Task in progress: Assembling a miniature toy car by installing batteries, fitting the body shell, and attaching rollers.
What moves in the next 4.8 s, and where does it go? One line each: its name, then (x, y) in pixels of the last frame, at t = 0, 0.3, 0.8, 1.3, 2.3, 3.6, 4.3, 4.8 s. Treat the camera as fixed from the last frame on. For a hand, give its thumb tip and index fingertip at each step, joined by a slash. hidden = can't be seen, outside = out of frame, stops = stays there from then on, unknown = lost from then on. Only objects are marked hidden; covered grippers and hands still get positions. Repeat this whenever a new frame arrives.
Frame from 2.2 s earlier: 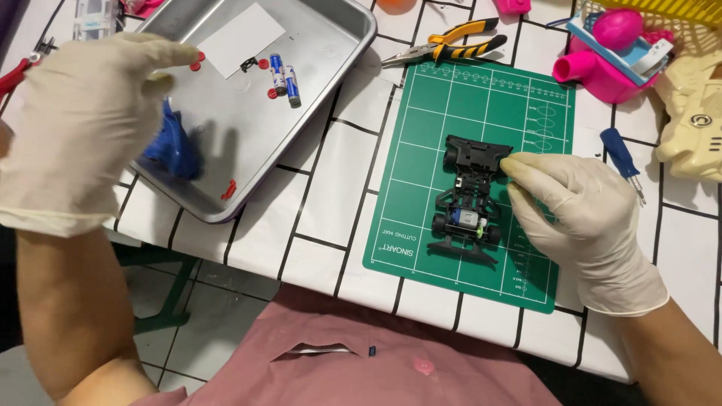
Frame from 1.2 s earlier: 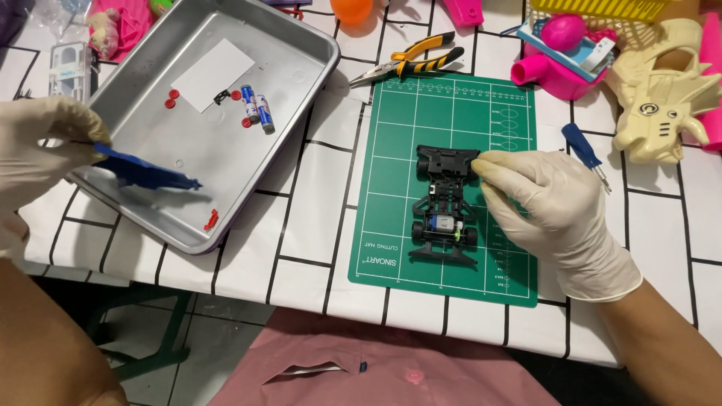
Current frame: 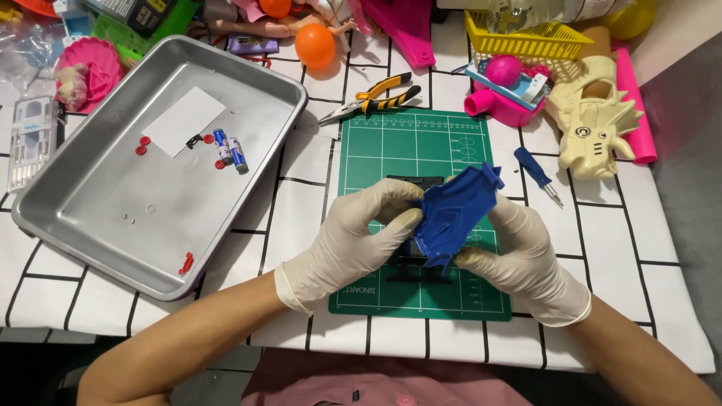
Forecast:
blue toy car body shell: (455, 214) (452, 222) (440, 225) (427, 231) (429, 220) (414, 228) stops
left hand: (423, 210)/(427, 196) (435, 225)/(435, 209) (433, 246)/(442, 239) (436, 264)/(436, 270) (384, 177)/(388, 148) (406, 299)/(410, 174) (400, 303)/(407, 172) (408, 289)/(406, 179)
right hand: (452, 257)/(462, 191) (420, 260)/(442, 190) (424, 273)/(451, 197) (420, 275)/(436, 204) (446, 275)/(424, 196) (432, 287)/(420, 214) (436, 285)/(423, 212) (433, 284)/(416, 211)

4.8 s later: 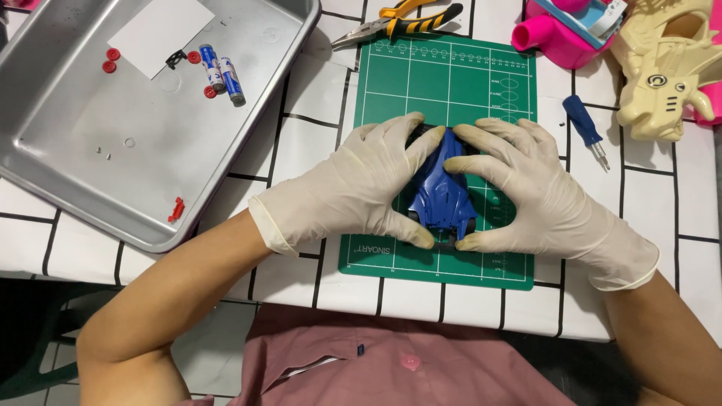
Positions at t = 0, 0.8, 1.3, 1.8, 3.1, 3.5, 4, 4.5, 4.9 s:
blue toy car body shell: (442, 186) (443, 186) (445, 186) (454, 166) (444, 170) (444, 169) (436, 164) (435, 158) (435, 155)
black toy car chassis: (440, 191) (440, 191) (443, 189) (458, 166) (450, 174) (448, 174) (437, 167) (434, 163) (436, 161)
left hand: (430, 254)/(441, 126) (427, 253)/(438, 129) (446, 201)/(417, 112) (461, 198)/(445, 104) (456, 156)/(435, 122) (452, 153)/(431, 126) (449, 147)/(421, 122) (448, 145)/(418, 118) (447, 142)/(418, 116)
right hand: (458, 250)/(449, 167) (459, 247)/(446, 166) (458, 253)/(445, 168) (438, 210)/(458, 170) (458, 240)/(459, 151) (476, 236)/(464, 152) (449, 203)/(457, 174) (450, 193)/(457, 171) (442, 195)/(451, 177)

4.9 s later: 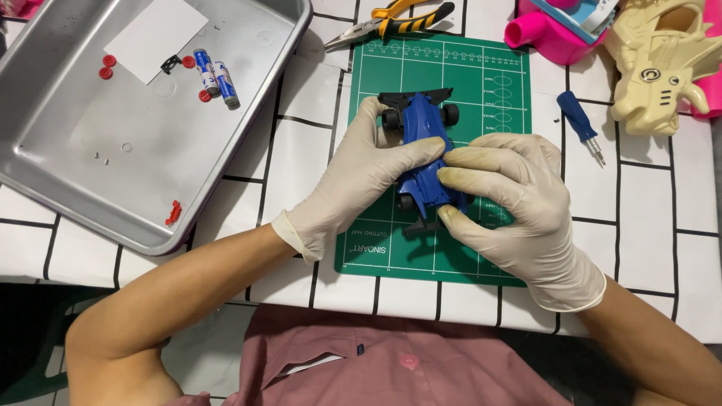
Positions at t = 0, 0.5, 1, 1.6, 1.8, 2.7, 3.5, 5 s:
blue toy car body shell: (428, 155) (424, 150) (423, 147) (423, 147) (423, 147) (423, 164) (416, 164) (435, 164)
left hand: (439, 142)/(411, 116) (438, 141)/(410, 107) (437, 138)/(411, 106) (436, 136)/(412, 111) (434, 134)/(411, 112) (437, 153)/(394, 101) (400, 126)/(411, 97) (430, 174)/(431, 168)
right hand: (436, 194)/(444, 176) (428, 204)/(440, 174) (432, 188)/(443, 170) (434, 208)/(437, 171) (423, 233)/(431, 173) (432, 216)/(427, 186) (432, 223)/(422, 185) (453, 194)/(448, 157)

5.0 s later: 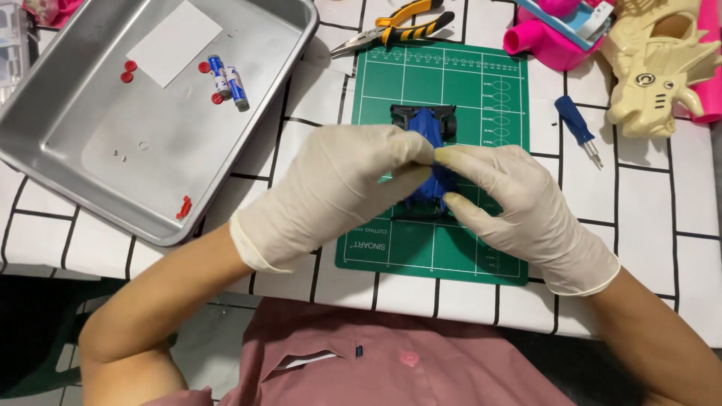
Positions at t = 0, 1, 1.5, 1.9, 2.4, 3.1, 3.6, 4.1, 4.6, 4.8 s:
blue toy car body shell: (426, 158) (426, 158) (427, 157) (428, 154) (430, 153) (415, 133) (411, 135) (411, 136) stops
black toy car chassis: (425, 164) (425, 164) (427, 163) (428, 157) (430, 156) (413, 138) (409, 139) (410, 141) stops
left hand: (424, 168)/(424, 162) (438, 158)/(429, 87) (428, 170)/(409, 89) (432, 170)/(426, 77) (436, 174)/(423, 65) (421, 146)/(383, 74) (415, 142)/(372, 79) (415, 141)/(373, 86) (418, 144)/(377, 92) (419, 146)/(378, 92)
right hand: (449, 191)/(443, 153) (472, 165)/(482, 160) (475, 167)/(473, 162) (469, 183)/(462, 173) (468, 179)/(464, 169) (470, 169)/(484, 154) (446, 173)/(450, 174) (441, 167)/(435, 169) (441, 166)/(438, 171) (439, 167)/(440, 173)

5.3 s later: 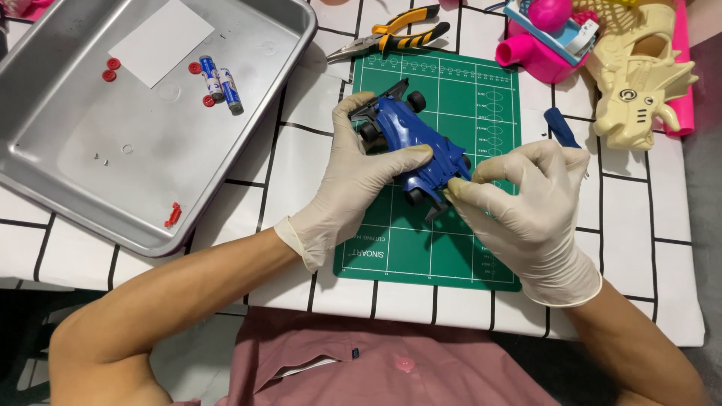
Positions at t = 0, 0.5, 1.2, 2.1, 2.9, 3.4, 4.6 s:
blue toy car body shell: (419, 147) (418, 147) (414, 145) (417, 145) (429, 151) (427, 153) (429, 160)
black toy car chassis: (417, 151) (417, 152) (413, 149) (416, 148) (426, 153) (426, 157) (427, 165)
left hand: (425, 154)/(376, 98) (427, 155)/(378, 100) (420, 149)/(372, 98) (424, 153)/(373, 91) (434, 165)/(379, 84) (435, 163)/(393, 90) (431, 163)/(400, 95)
right hand: (449, 172)/(456, 187) (450, 172)/(448, 184) (441, 170)/(457, 182) (438, 188)/(457, 174) (507, 149)/(514, 133) (457, 194)/(457, 160) (458, 199)/(452, 171)

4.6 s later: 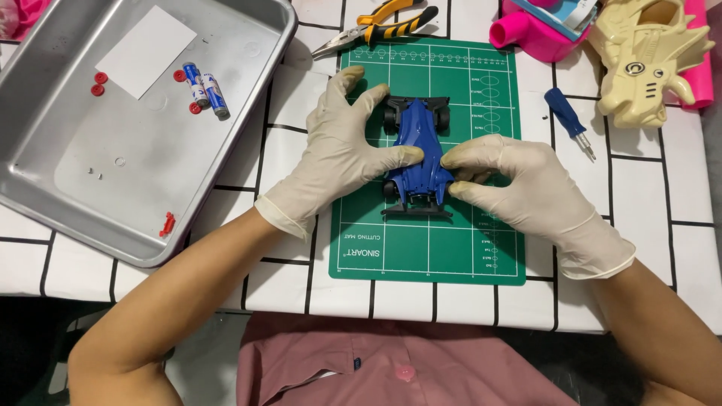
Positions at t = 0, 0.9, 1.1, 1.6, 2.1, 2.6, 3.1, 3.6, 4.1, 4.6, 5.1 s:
small red round roller: (195, 107) (195, 107) (195, 107) (195, 107) (195, 107) (195, 107) (193, 102) (296, 143) (434, 165) (439, 183) (443, 192)
left hand: (422, 156)/(387, 86) (417, 154)/(387, 87) (418, 154)/(386, 87) (419, 151)/(383, 83) (360, 142)/(351, 74) (183, 120)/(184, 99) (190, 116)/(193, 96) (305, 156)/(300, 133) (432, 170)/(436, 152) (435, 186)/(436, 158) (439, 195)/(441, 171)
right hand: (450, 192)/(442, 163) (447, 179)/(440, 165) (445, 179)/(437, 165) (445, 180)/(437, 166) (445, 180)/(438, 167) (456, 198)/(479, 93) (450, 189)/(473, 104) (470, 172)/(484, 116) (475, 167)/(492, 122) (444, 179)/(461, 155) (445, 180)/(451, 165)

